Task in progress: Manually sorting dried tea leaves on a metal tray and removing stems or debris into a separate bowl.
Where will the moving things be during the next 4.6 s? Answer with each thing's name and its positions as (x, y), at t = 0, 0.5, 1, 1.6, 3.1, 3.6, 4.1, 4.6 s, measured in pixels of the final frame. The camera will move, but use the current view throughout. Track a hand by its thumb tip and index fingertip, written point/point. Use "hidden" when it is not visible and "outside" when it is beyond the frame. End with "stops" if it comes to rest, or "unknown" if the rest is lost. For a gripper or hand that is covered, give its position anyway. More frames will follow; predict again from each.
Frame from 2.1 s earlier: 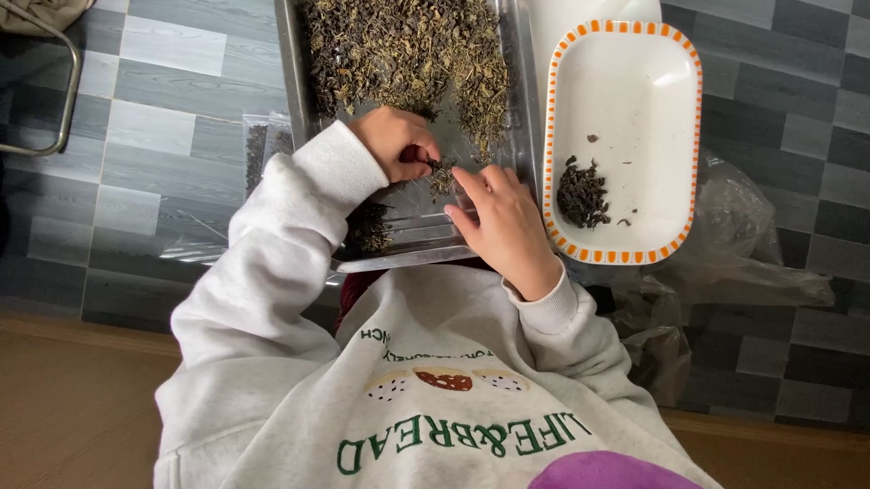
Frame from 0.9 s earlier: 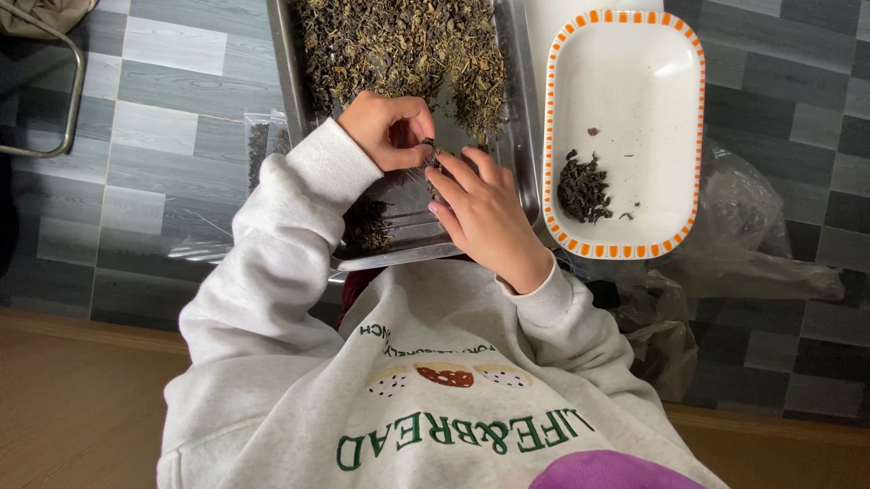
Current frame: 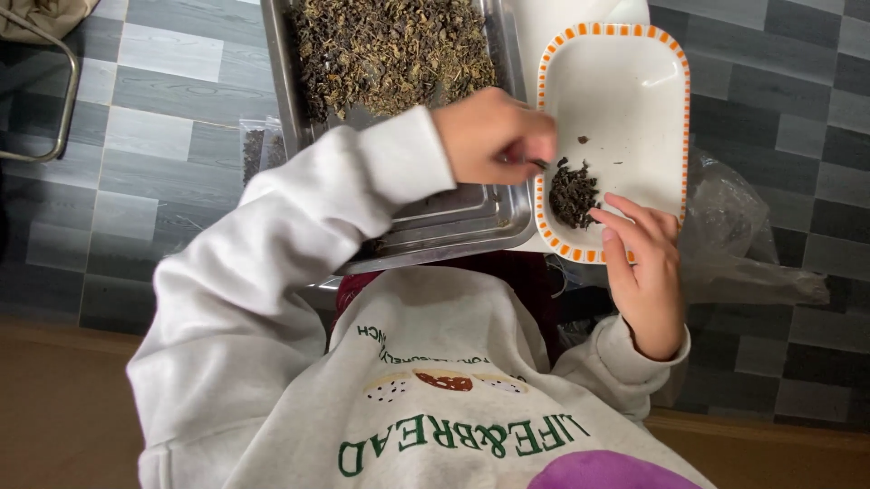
metal tray: (396, 111) (396, 111) (410, 109) (417, 112) stops
left hand: (536, 170)/(542, 164) (511, 148)/(508, 119) (313, 146)/(281, 106) (315, 140)/(290, 100) (397, 204)/(401, 187) (413, 203)/(417, 189) (408, 199)/(404, 193) (366, 197)/(360, 190)
right hand: (612, 231)/(592, 213) (598, 234)/(591, 214) (531, 218)/(542, 198) (528, 209)/(533, 191) (450, 197)/(445, 192) (521, 195)/(519, 188) (481, 216)/(480, 202) (457, 214)/(460, 217)

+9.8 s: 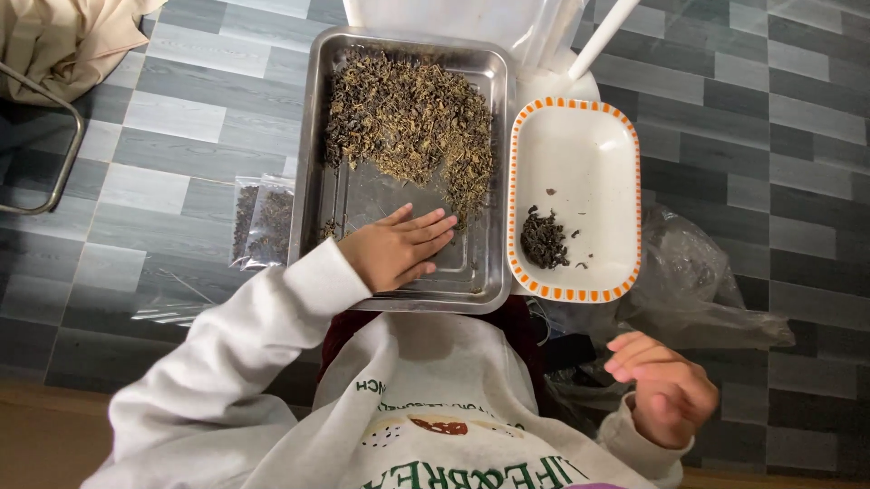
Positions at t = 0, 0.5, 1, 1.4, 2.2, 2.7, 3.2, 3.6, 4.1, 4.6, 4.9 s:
clump of dark tea leaves: hidden hidden hidden hidden (357, 134) (357, 120) (424, 235) (415, 241) stops
left hand: (430, 268)/(449, 236) (388, 268)/(380, 230) (413, 311)/(405, 251) (435, 296)/(434, 232) (343, 149)/(342, 134) (364, 128)/(367, 115) (426, 245)/(426, 231) (409, 256)/(413, 227) (396, 248)/(402, 222) (392, 242)/(406, 225) (394, 241)/(406, 223)
right hand: (653, 400)/(631, 378) (588, 358)/(571, 345) (566, 348)/(552, 336) (551, 343)/(537, 332) (547, 338)/(533, 330) (544, 335)/(529, 328) (475, 300)/(467, 297) (442, 265)/(436, 245) (429, 257)/(421, 240) (430, 249)/(426, 239) (441, 242)/(443, 235)

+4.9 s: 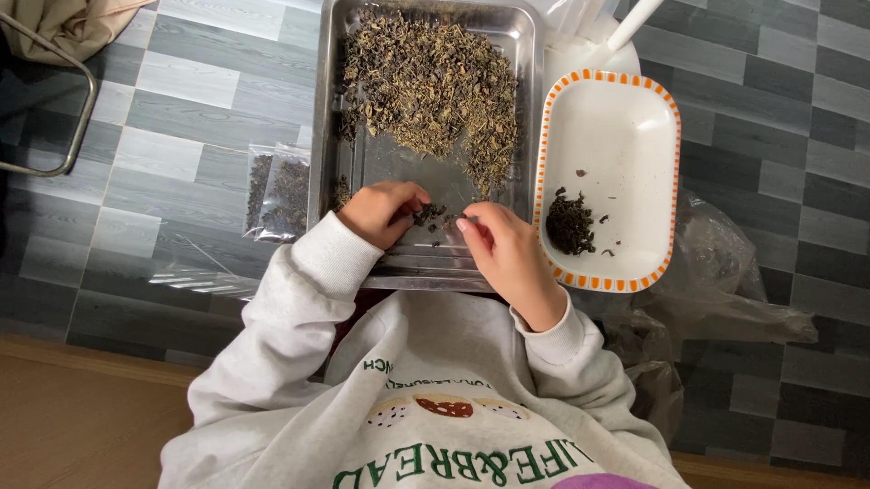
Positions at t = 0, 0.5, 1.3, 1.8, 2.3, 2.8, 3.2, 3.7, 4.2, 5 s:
clump of dark tea leaves: (430, 215) (433, 214) (440, 218) (439, 218) (433, 214) (409, 186) (540, 164) (586, 168) stops
dark tea leaf piece: (465, 219) (527, 223) (571, 207) hidden hidden hidden hidden hidden hidden hidden
left hand: (412, 218)/(426, 200) (416, 220)/(435, 194) (440, 231)/(442, 207) (432, 224)/(436, 209) (433, 225)/(442, 203) (406, 184)/(421, 170) (536, 181)/(557, 160) (551, 166)/(560, 163) (420, 230)/(417, 218) (366, 227)/(367, 214)
right hand: (464, 223)/(466, 215) (537, 226)/(528, 221) (576, 213)/(581, 207) (458, 222)/(448, 209) (444, 221)/(449, 219) (479, 230)/(485, 229) (603, 237)/(608, 231) (643, 250)/(643, 249) (647, 246)/(647, 243) (437, 240)/(445, 237)

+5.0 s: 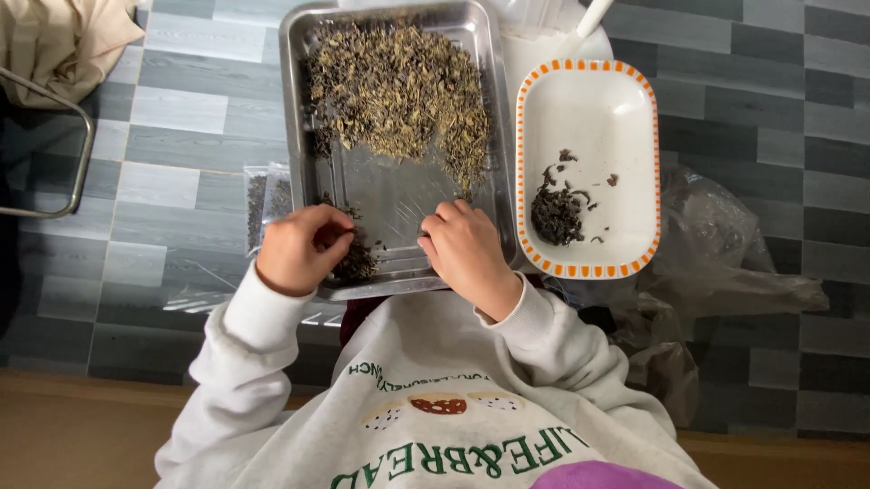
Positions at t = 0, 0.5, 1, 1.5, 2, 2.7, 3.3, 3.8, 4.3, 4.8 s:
clump of mixed tea leaves and stems: hidden hidden hidden hidden hidden (408, 53) (424, 140) (417, 204) (422, 221) (413, 222)
left hand: (352, 235)/(351, 223) (366, 216)/(370, 207) (554, 205)/(579, 191) (357, 97)/(359, 58) (433, 128)/(417, 47) (418, 61)/(422, 48) (427, 145)/(424, 132) (428, 212)/(432, 196) (425, 215)/(426, 193) (411, 193)/(421, 187)
right hand: (424, 242)/(431, 238) (384, 247)/(387, 244) (380, 301)/(382, 288) (402, 281)/(406, 272) (404, 280)/(408, 273) (408, 272)/(415, 273) (413, 277)/(413, 279) (417, 284)/(416, 285) (468, 268)/(464, 264) (437, 226)/(441, 211)

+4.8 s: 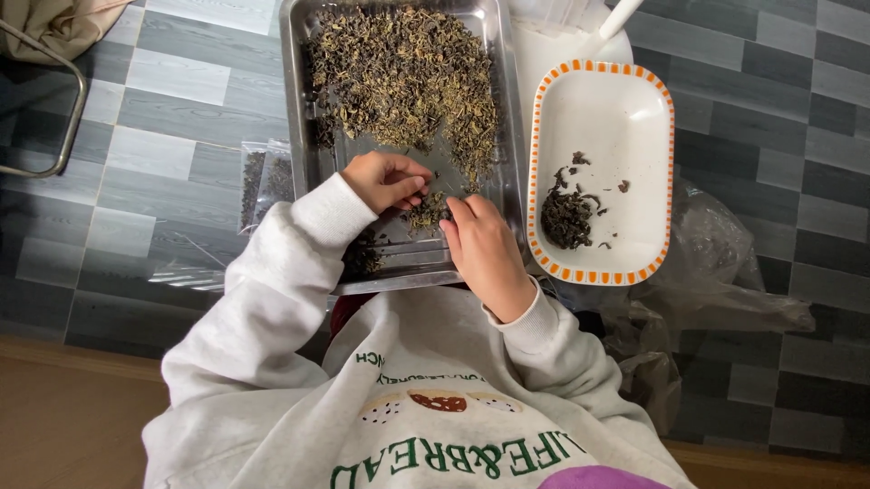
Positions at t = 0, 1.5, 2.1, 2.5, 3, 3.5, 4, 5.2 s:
dark tea leaf piece: hidden (395, 199) (393, 189) (515, 199) (532, 161) hidden hidden hidden
dark tea leaf piece: hidden hidden hidden hidden hidden hidden (412, 206) (563, 212)
left hand: (420, 184)/(431, 179) (392, 193)/(394, 178) (400, 192)/(395, 184) (517, 203)/(517, 198) (531, 170)/(536, 168) (411, 222)/(410, 198) (415, 209)/(413, 199) (558, 219)/(568, 209)
right hand: (445, 220)/(450, 205) (524, 228)/(539, 216) (509, 232)/(534, 205) (593, 223)/(598, 204) (646, 229)/(649, 220) (570, 237)/(555, 233) (535, 247)/(529, 245) (636, 245)/(617, 254)

